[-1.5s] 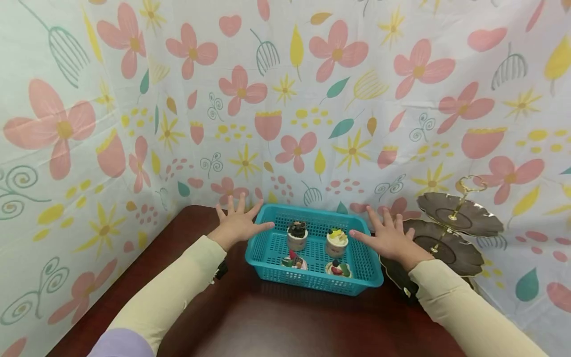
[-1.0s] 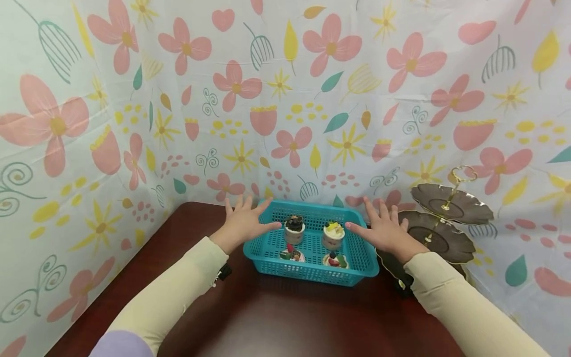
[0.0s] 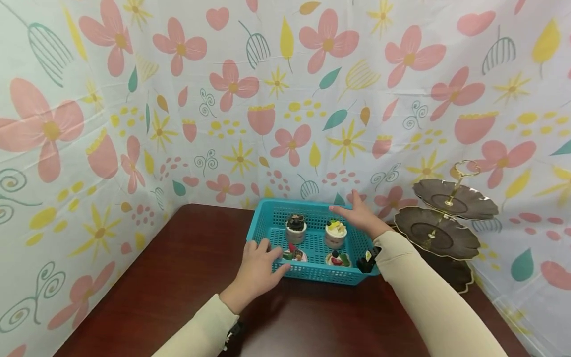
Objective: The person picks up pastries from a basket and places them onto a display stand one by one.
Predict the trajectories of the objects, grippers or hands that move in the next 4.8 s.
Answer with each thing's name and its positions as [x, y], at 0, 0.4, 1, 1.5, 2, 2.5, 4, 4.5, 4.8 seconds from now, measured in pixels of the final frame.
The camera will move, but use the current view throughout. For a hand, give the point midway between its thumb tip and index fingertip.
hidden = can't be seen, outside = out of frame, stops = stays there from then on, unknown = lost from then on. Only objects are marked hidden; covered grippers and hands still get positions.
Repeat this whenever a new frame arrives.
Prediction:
dessert cup with yellow fruit topping: [335, 234] [335, 234] [335, 234] [333, 232] [333, 229] [332, 215] [399, 180] [448, 181] [471, 183]
right hand: [352, 198] [348, 198] [342, 221] [342, 230] [341, 226] [338, 214] [407, 177] [457, 174] [477, 182]

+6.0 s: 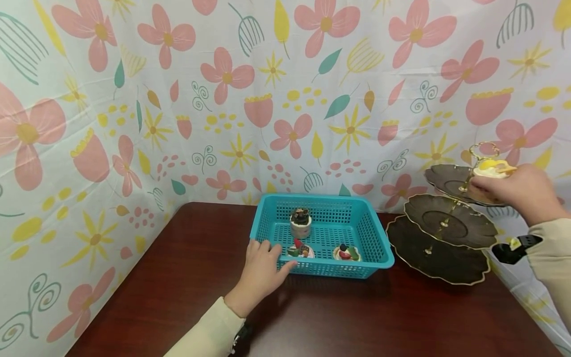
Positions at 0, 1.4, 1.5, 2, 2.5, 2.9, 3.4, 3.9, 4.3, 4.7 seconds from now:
white cream fruit tart: [346, 254] [346, 254] [346, 254] [346, 254] [346, 254] [346, 254] [343, 251] [343, 245] [348, 231] [372, 221]
right hand: [499, 182] [459, 166] [442, 173] [379, 211] [354, 237] [348, 249] [349, 252] [350, 245] [357, 232] [380, 221]

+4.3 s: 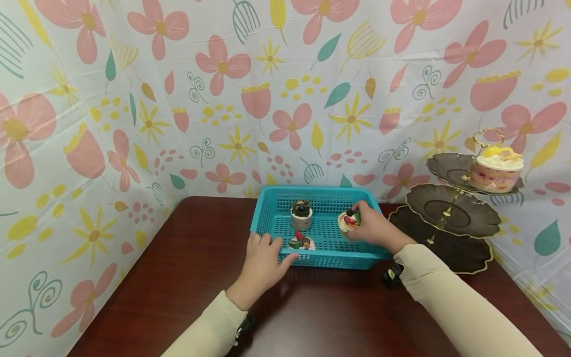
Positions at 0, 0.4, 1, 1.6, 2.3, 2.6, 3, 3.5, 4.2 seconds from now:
white cream fruit tart: [350, 223] [374, 213] [434, 209] [468, 210] [465, 210] [464, 210] [463, 209] [467, 211] [467, 211]
right hand: [358, 223] [382, 212] [441, 207] [478, 212] [477, 215] [474, 216] [472, 214] [490, 208] [433, 211]

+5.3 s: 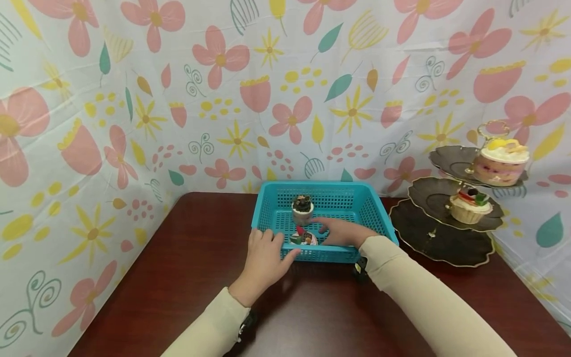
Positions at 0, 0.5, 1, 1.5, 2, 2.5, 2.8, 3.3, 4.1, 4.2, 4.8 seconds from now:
pink cream fruit tart: [303, 239] [303, 239] [301, 236] [305, 225] [348, 204] [393, 196] [411, 195] [433, 194] [452, 202] [450, 202] [447, 202]
right hand: [322, 234] [311, 235] [312, 239] [315, 228] [356, 203] [404, 189] [424, 188] [445, 185] [465, 195] stops

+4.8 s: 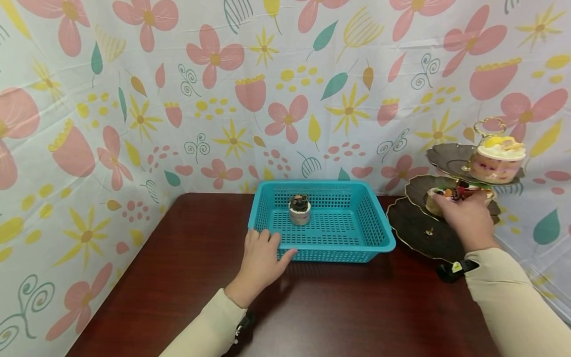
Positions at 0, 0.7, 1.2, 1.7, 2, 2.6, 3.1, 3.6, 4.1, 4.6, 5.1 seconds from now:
dessert cup with chocolate topping: [300, 209] [300, 209] [300, 209] [300, 209] [300, 209] [300, 209] [298, 209] [298, 210] [299, 210] [305, 203] [327, 196]
right hand: [463, 192] [465, 201] [425, 208] [369, 203] [345, 201] [319, 199] [310, 205] [309, 205] [309, 205] [315, 197] [334, 193]

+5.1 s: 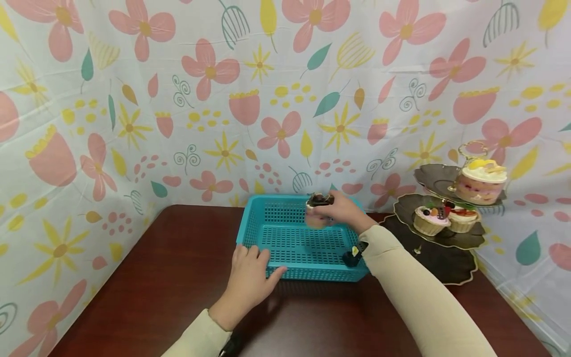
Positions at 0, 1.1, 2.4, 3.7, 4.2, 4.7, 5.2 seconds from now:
dessert cup with chocolate topping: [319, 210] [382, 244] [423, 269] [426, 255] stops
right hand: [325, 207] [390, 236] [438, 262] [439, 246] [441, 245] [440, 243] [441, 271]

